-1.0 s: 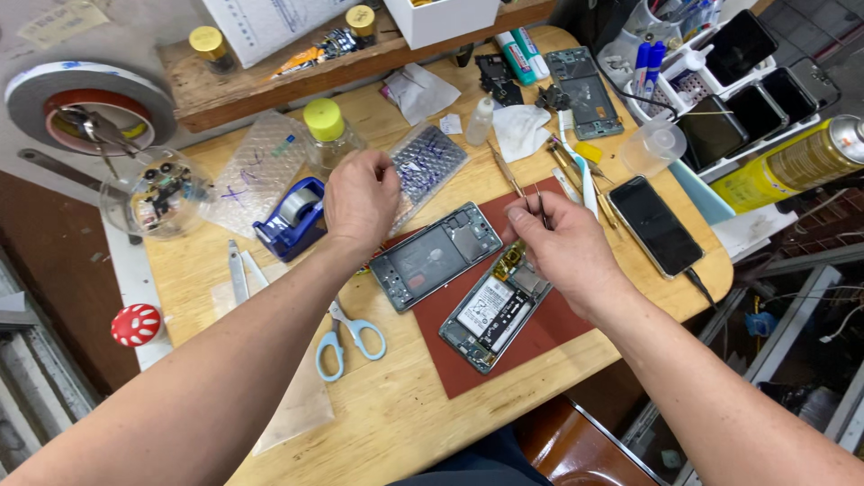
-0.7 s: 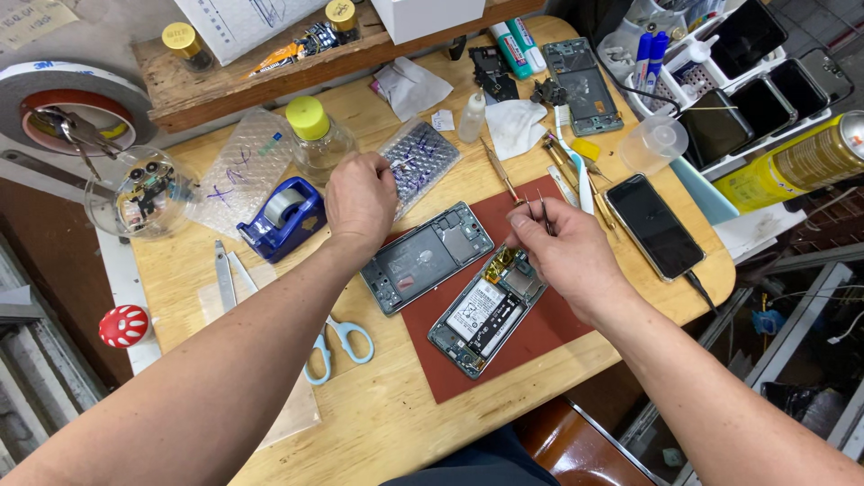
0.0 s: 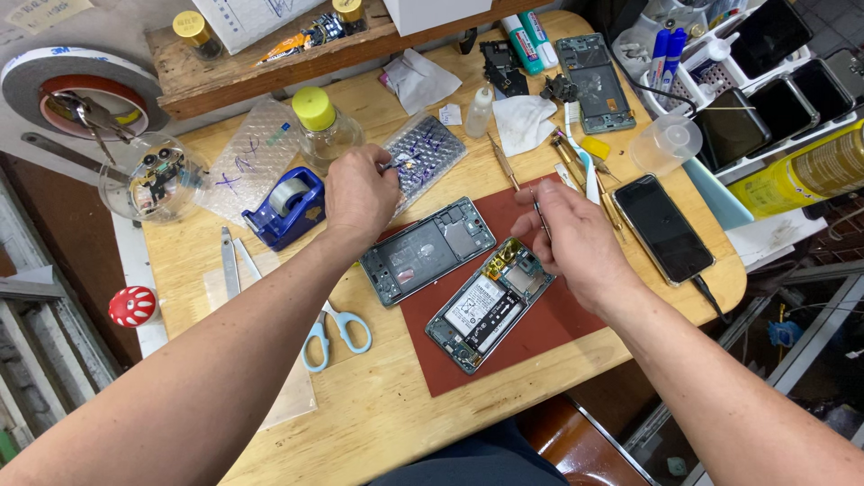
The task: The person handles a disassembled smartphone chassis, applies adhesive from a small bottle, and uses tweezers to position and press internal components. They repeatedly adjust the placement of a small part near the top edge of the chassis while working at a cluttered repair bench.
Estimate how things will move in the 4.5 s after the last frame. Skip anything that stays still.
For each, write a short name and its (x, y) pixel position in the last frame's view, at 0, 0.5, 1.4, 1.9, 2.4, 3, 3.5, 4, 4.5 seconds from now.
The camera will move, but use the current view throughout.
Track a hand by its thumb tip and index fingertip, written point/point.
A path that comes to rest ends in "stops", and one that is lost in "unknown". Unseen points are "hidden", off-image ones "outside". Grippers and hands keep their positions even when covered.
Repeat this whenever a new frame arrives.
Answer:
metal tweezers: (543, 220) (483, 196) hidden hidden hidden hidden hidden hidden hidden
small thin dark phone part: (389, 166) (412, 226) (422, 220) (422, 224) (423, 225) (421, 225) (422, 226) (419, 228) hidden
left hand: (389, 171)/(388, 163) (407, 232)/(409, 226) (409, 236)/(411, 224) (409, 237)/(411, 226) stops
right hand: (539, 193)/(516, 203) (482, 203)/(476, 207) (441, 219)/(439, 211) (438, 219)/(438, 214) (436, 221)/(437, 215) (435, 220)/(437, 217) (437, 221)/(436, 213) (436, 222)/(435, 214) (448, 208)/(451, 204)

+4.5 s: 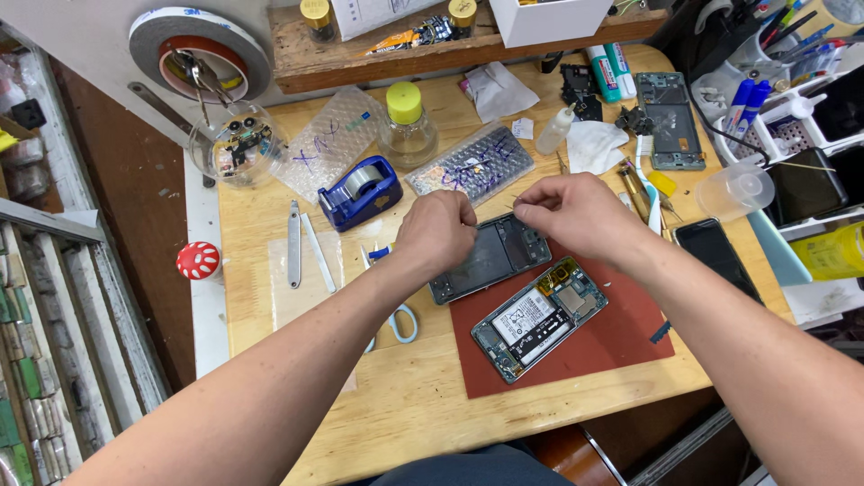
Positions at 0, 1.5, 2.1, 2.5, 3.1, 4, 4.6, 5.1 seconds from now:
empty gray-green phone chassis: (489, 258) (448, 188) (446, 195) (441, 195) (445, 195) (465, 202) (470, 217) (472, 229)
metal tweezers: hidden (559, 183) (527, 187) (523, 190) (527, 189) (591, 186) (574, 197) (555, 201)
left hand: (472, 235)/(469, 225) (449, 176)/(479, 166) (456, 183)/(483, 173) (447, 184)/(476, 173) (449, 184)/(471, 171) (460, 186)/(490, 174) (475, 205)/(502, 195) (471, 212)/(517, 190)
right hand: (519, 213)/(520, 210) (550, 207)/(539, 186) (515, 212)/(516, 190) (514, 213)/(509, 194) (509, 211)/(515, 186) (537, 199)/(535, 171) (533, 223)/(519, 177) (527, 236)/(506, 178)

